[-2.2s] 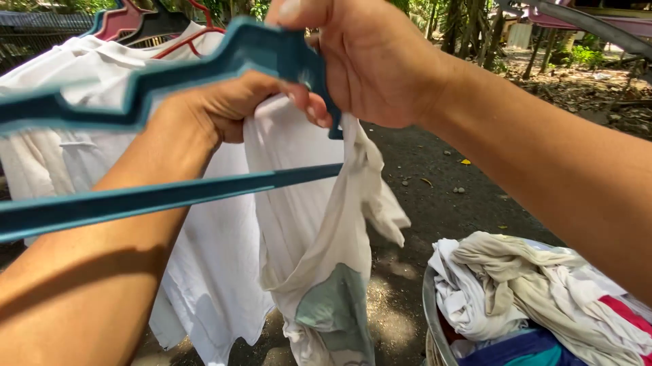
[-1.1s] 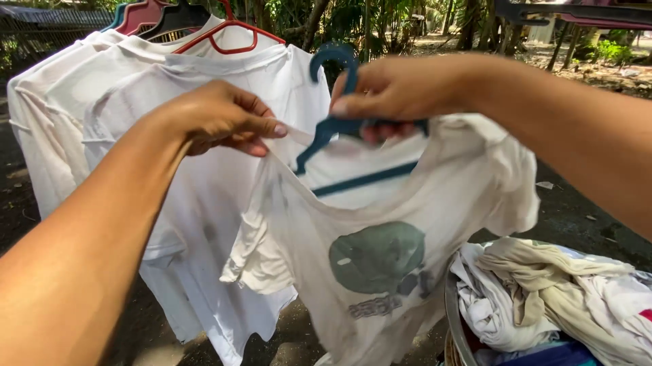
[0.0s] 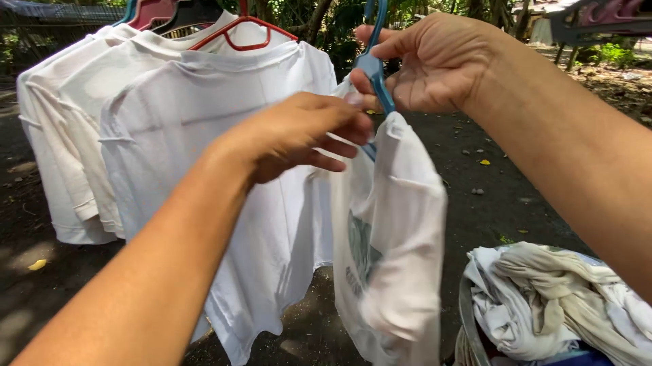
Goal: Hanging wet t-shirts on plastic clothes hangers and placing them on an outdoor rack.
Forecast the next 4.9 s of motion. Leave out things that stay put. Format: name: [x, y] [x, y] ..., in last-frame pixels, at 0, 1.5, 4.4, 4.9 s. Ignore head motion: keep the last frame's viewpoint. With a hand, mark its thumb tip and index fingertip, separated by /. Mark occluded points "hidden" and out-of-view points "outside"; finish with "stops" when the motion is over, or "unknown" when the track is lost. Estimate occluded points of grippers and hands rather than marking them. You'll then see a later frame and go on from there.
teal plastic hanger: [373, 76] [300, 12] hidden hidden
white t-shirt with green print: [392, 244] [289, 175] [493, 196] [493, 196]
left hand: [354, 102]/[357, 127] [243, 13]/[252, 31] outside outside
right hand: [375, 51]/[358, 42] outside unknown

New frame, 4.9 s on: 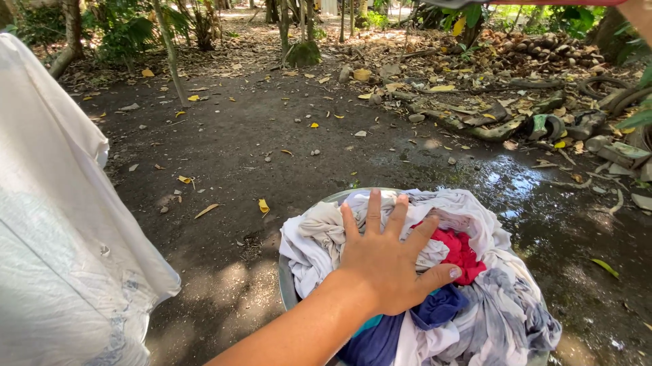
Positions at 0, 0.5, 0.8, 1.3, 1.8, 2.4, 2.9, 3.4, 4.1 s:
bunch of pink, black and yellow hangers: hidden [575, 216] [547, 241] [462, 266] [401, 331] stops
small white t-shirt with black emblem: [458, 211] [458, 211] [416, 197] [321, 144] [303, 152] [256, 156] [94, 212] [22, 232] [6, 256]
pink plastic hanger: hidden [647, 172] [585, 210] [483, 226] [465, 226] stops
left hand: [457, 273]/[434, 215] [416, 207]/[396, 180] [394, 156]/[390, 159] [333, 100]/[354, 107] [271, 114]/[300, 110] [181, 92]/[219, 69] [112, 189]/[155, 169] [38, 257]/[73, 229] outside

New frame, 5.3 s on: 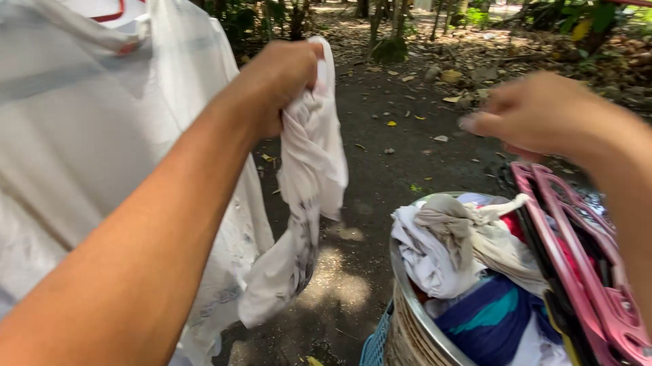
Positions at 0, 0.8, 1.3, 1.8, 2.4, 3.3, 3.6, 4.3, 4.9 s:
small white t-shirt with black emblem: [306, 178] [313, 204] [306, 201] [257, 226] [262, 216] [284, 201] [294, 199] [314, 216] [309, 227]
pink plastic hanger: [601, 239] outside [582, 128] [240, 15] [250, 44] [281, 87] [245, 82] [262, 89] [295, 67]
left hand: [314, 82]/[338, 68] [327, 88]/[339, 98] [303, 104]/[324, 103] [284, 114]/[290, 125] [165, 111]/[153, 105] [157, 126]/[152, 124] [206, 101]/[210, 125] [263, 178]/[252, 189] [294, 117]/[301, 139]
right hand: [460, 133]/[479, 142] [622, 249]/[629, 263] [599, 121]/[574, 138] outside [277, 40]/[279, 45] [303, 81]/[290, 71] [265, 77]/[252, 60] [266, 83]/[255, 76] [291, 47]/[289, 46]

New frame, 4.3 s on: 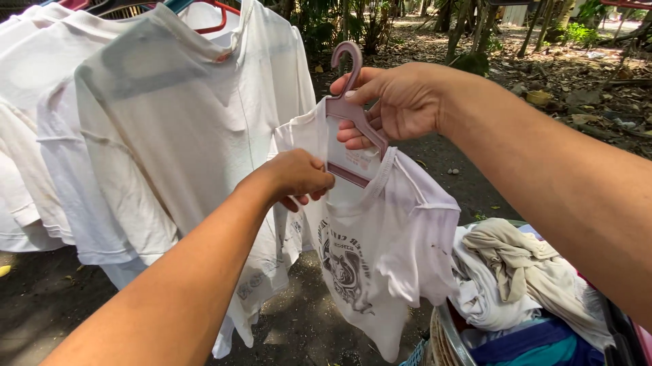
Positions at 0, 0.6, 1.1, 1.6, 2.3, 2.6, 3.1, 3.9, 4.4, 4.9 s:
bunch of pink, black and yellow hangers: [630, 336] [630, 336] [630, 336] [630, 336] [630, 336] [630, 336] [630, 336] outside outside outside
small white t-shirt with black emblem: [372, 229] [366, 239] [303, 180] [249, 140] [196, 168] [222, 147] stops
pink plastic hanger: [346, 107] [379, 89] [309, 47] [246, 27] outside outside stops
pink plastic hanger: [643, 321] [643, 321] [643, 321] [643, 321] [643, 321] [643, 321] [643, 321] outside outside outside
red t-shirt with lettering: [582, 267] [582, 267] [582, 267] [582, 267] [582, 267] [582, 267] [582, 267] [582, 267] outside [593, 179]
left hand: [330, 185]/[319, 194] [370, 134]/[372, 154] [267, 64]/[264, 89] [211, 29]/[189, 19] [148, 71]/[106, 26] [312, 118]/[315, 102] [543, 221]/[549, 209] [627, 341]/[570, 309] outside/[612, 284] [569, 143]/[560, 148]
right hand: [348, 99]/[339, 92] [377, 69]/[375, 67] [320, 14]/[329, 25] outside [195, 25]/outside [346, 51]/[348, 35] outside outside outside outside

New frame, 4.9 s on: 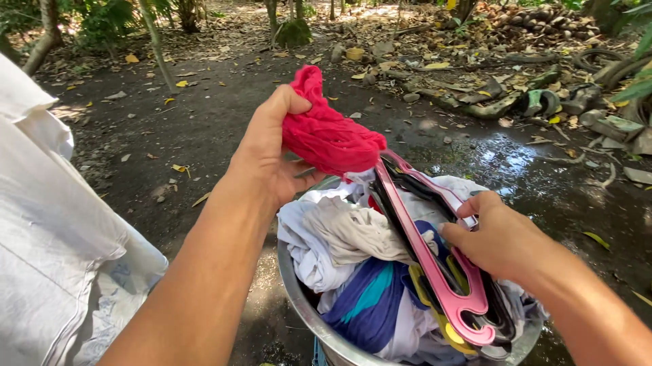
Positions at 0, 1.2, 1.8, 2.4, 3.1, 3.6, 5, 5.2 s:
bunch of pink, black and yellow hangers: [443, 249] [287, 241] stops
pink plastic hanger: [464, 219] [327, 229] stops
red t-shirt with lettering: [326, 132] [207, 122] [48, 130] [11, 133] [77, 140] [81, 204] [149, 217] [150, 188]
left hand: [306, 102]/[315, 106] [158, 49]/[158, 81] outside outside outside outside/[28, 60] [6, 113]/outside [32, 53]/[44, 70]
right hand: [441, 228]/[464, 216] [210, 68]/[198, 100] [83, 106]/[82, 140] outside [84, 65]/[83, 63] outside [199, 77]/[172, 74] [194, 80]/[184, 72]

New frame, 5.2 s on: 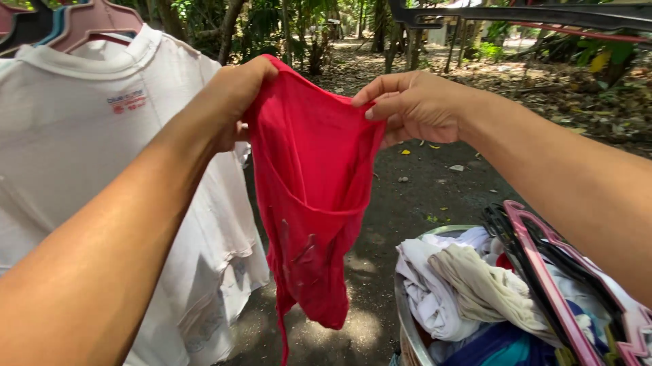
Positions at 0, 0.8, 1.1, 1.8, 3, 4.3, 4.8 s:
pink plastic hanger: [581, 269] [611, 302] [645, 280] [646, 303] [645, 244] outside [292, 38]
red t-shirt with lettering: [311, 193] [344, 231] [348, 231] [324, 239] [321, 239] [267, 198] [309, 190]
left hand: [276, 82]/[275, 94] [367, 82]/[353, 105] [368, 94]/[348, 121] [360, 98]/[342, 119] [358, 101]/[345, 116] [140, 42]/[136, 55] [179, 105]/[178, 121]
right hand: [373, 114]/[364, 107] [609, 306]/[639, 309] [621, 274]/[644, 290] [625, 294]/[647, 304] outside [292, 1]/[299, 34] [312, 57]/[312, 67]

